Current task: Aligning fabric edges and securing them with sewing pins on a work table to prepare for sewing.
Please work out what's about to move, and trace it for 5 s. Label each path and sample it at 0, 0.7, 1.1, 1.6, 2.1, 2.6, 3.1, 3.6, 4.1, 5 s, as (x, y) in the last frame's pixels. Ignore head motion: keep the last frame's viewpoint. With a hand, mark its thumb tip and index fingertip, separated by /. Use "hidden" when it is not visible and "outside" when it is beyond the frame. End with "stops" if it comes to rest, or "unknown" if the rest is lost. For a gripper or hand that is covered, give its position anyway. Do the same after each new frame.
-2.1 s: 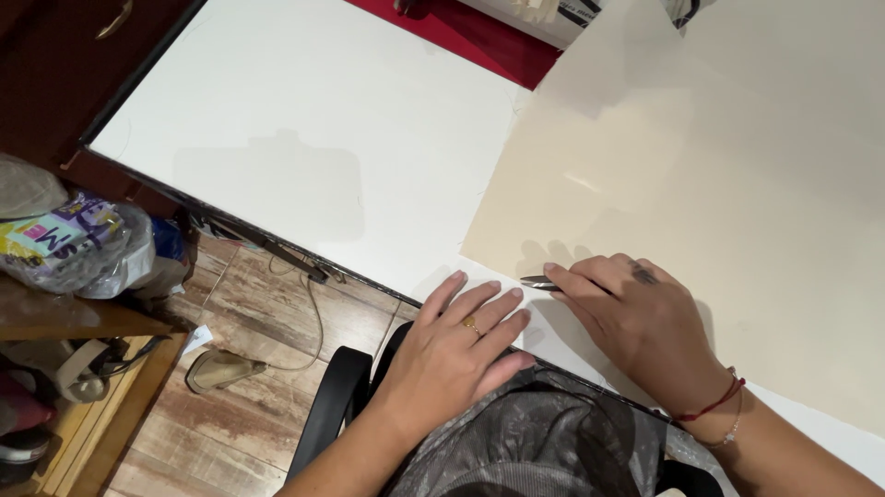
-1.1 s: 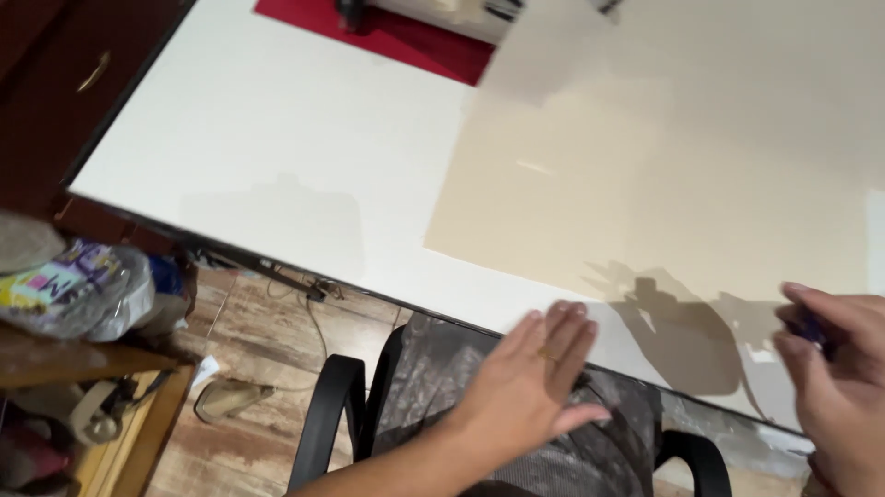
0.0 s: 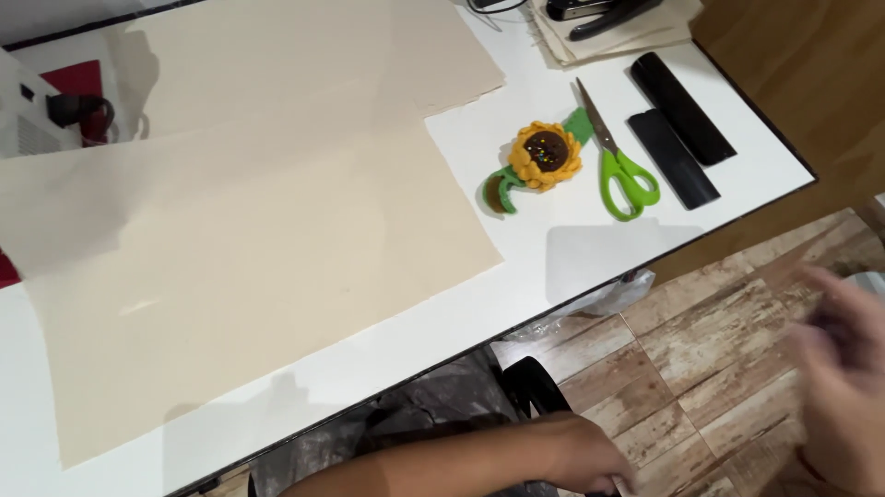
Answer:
blue thread snips: hidden (710, 300) (623, 242) hidden hidden hidden hidden hidden hidden hidden
beige fabric rectangle: (249, 262) (249, 262) (249, 262) (249, 262) (249, 262) (249, 262) (225, 245) (221, 247) stops
left hand: (608, 488)/(636, 493) (425, 476)/(434, 466) (366, 488)/outside (71, 496)/(67, 463) (89, 474)/(80, 450) (84, 474)/(83, 452) (73, 460)/(70, 463) (67, 454)/(64, 462) (65, 457)/(55, 470) (64, 459)/(54, 471)

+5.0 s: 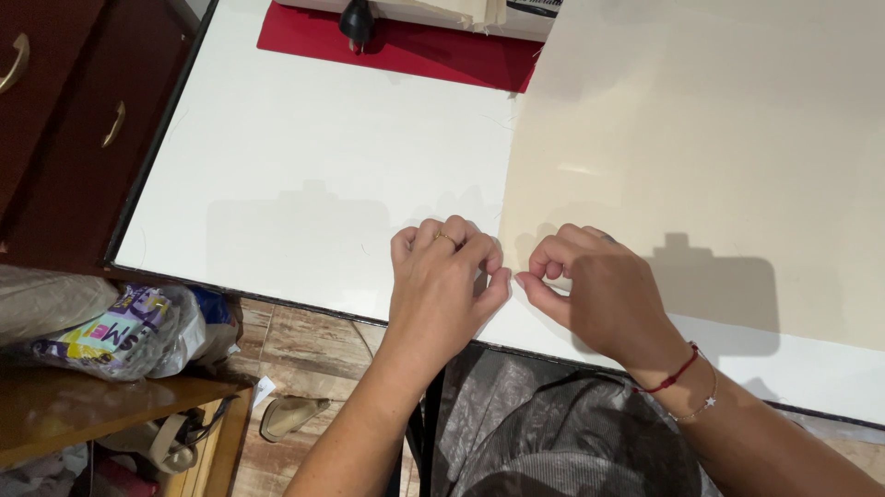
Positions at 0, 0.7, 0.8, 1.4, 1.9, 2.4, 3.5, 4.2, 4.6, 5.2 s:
beige fabric rectangle: (719, 166) (717, 172) (723, 169) (725, 167) (727, 172) (728, 174) (749, 174) (759, 172) (758, 179) (759, 181)
left hand: (498, 273)/(492, 278) (522, 321)/(512, 283) (528, 325)/(511, 284) (566, 391)/(534, 280) (589, 400)/(546, 282) (601, 391)/(565, 283) (639, 387)/(625, 288) (677, 393)/(664, 294) (692, 391)/(688, 302) (720, 404)/(701, 309)
right hand: (531, 279)/(544, 286) (526, 279)/(540, 283) (533, 284)/(544, 283) (553, 288)/(568, 288) (580, 291)/(587, 293) (612, 299)/(619, 292) (643, 302)/(660, 301) (689, 313)/(706, 306) (712, 312)/(718, 309) (729, 324)/(737, 320)

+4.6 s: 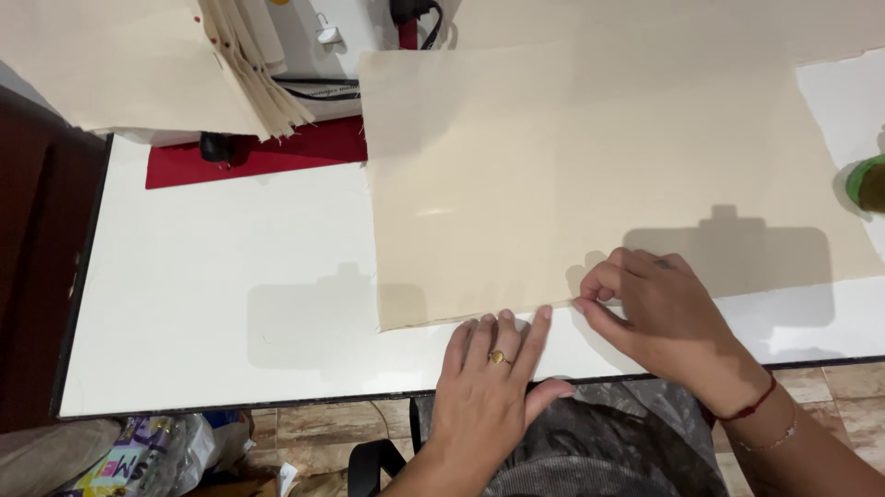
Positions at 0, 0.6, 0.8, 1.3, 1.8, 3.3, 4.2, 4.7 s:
beige fabric rectangle: (588, 173) (584, 176) (585, 175) (584, 175) (567, 186) (559, 190) (553, 194) (551, 191)
left hand: (574, 386)/(540, 307) (589, 394)/(548, 311) (599, 392)/(563, 311) (617, 375)/(596, 307) (595, 391)/(561, 313) (689, 390)/(660, 306) (737, 383)/(714, 299) (765, 394)/(740, 299)
right hand: (582, 304)/(589, 298) (596, 312)/(602, 305) (598, 314)/(610, 308) (619, 307)/(635, 307) (611, 315)/(614, 311) (694, 311)/(711, 304) (744, 302)/(766, 295) (784, 299)/(809, 293)

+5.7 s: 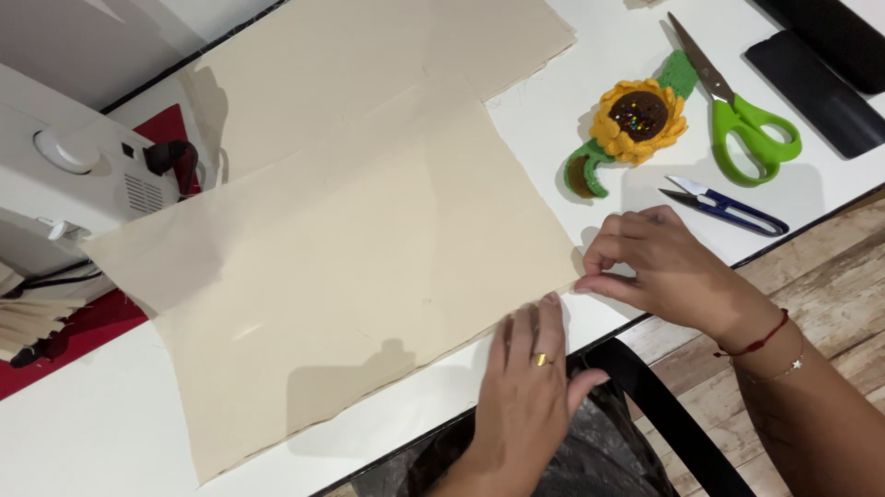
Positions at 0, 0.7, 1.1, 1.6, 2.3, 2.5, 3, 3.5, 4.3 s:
beige fabric rectangle: (348, 265) (347, 271) (341, 272) (332, 285) stops
left hand: (608, 373)/(551, 297) (620, 357)/(572, 282) stops
right hand: (581, 292)/(597, 273) (600, 276)/(608, 267) (609, 284)/(600, 272) (662, 100)/(654, 93) (635, 119)/(653, 116) (636, 122)/(652, 113) (642, 123)/(652, 114) (648, 126)/(635, 101) (649, 108)/(658, 101)

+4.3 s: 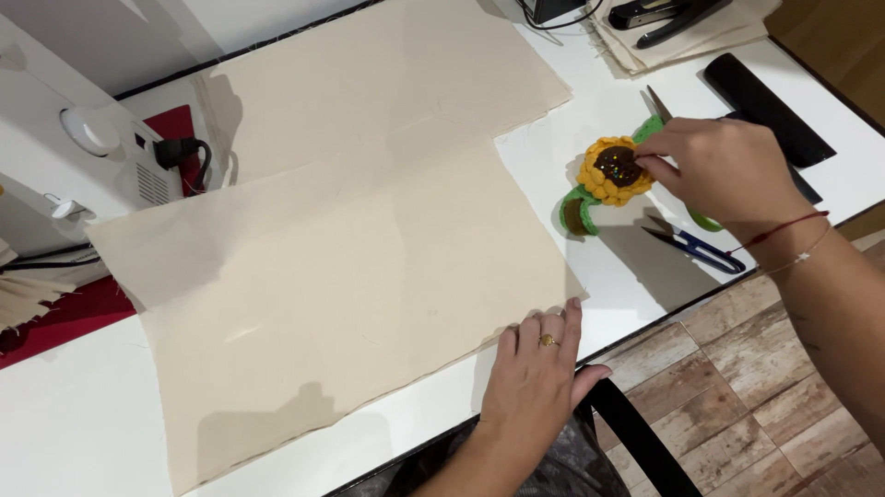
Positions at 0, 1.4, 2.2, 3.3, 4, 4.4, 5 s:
beige fabric rectangle: (347, 289) (347, 289) (347, 289) (316, 302) (316, 297) (334, 288) (323, 297)
ball-head sewing pin: hidden hidden (342, 307) (357, 316) stops
left hand: (608, 369)/(571, 300) (623, 410)/(591, 328) outside outside outside outside outside/(219, 476)
right hand: (639, 155)/(646, 151) (450, 251)/(462, 265) (339, 315)/(354, 321) (272, 472)/(264, 468) (265, 454)/(277, 457) (267, 457)/(285, 456) (280, 450)/(297, 447)

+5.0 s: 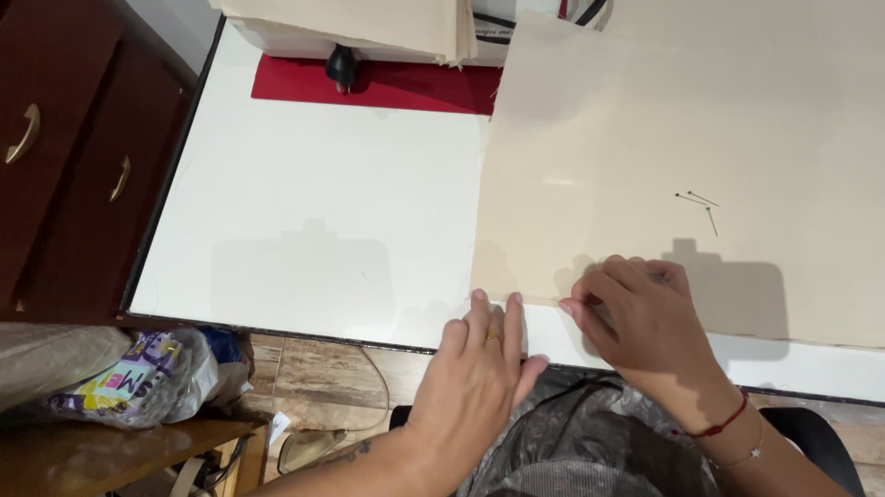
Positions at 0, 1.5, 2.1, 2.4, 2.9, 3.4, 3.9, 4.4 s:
beige fabric rectangle: (689, 184) (716, 191) (704, 186) (703, 188) (693, 185) stops
ball-head sewing pin: (690, 199) (573, 238) (576, 300) (573, 304) (558, 303) (555, 302) (543, 300) (545, 301)
left hand: (545, 361)/(515, 291) (555, 403)/(573, 299) (558, 399)/(575, 294) (558, 397)/(573, 296) (545, 377)/(510, 291) (545, 371)/(509, 294) (552, 370)/(518, 296) (555, 362)/(522, 296)
right hand: (571, 301)/(586, 308) (589, 246)/(571, 231) (593, 310)/(582, 302) (584, 312)/(584, 309) (581, 307)/(571, 305) (575, 304)/(572, 314) (573, 297)/(557, 302) (576, 295)/(565, 303)

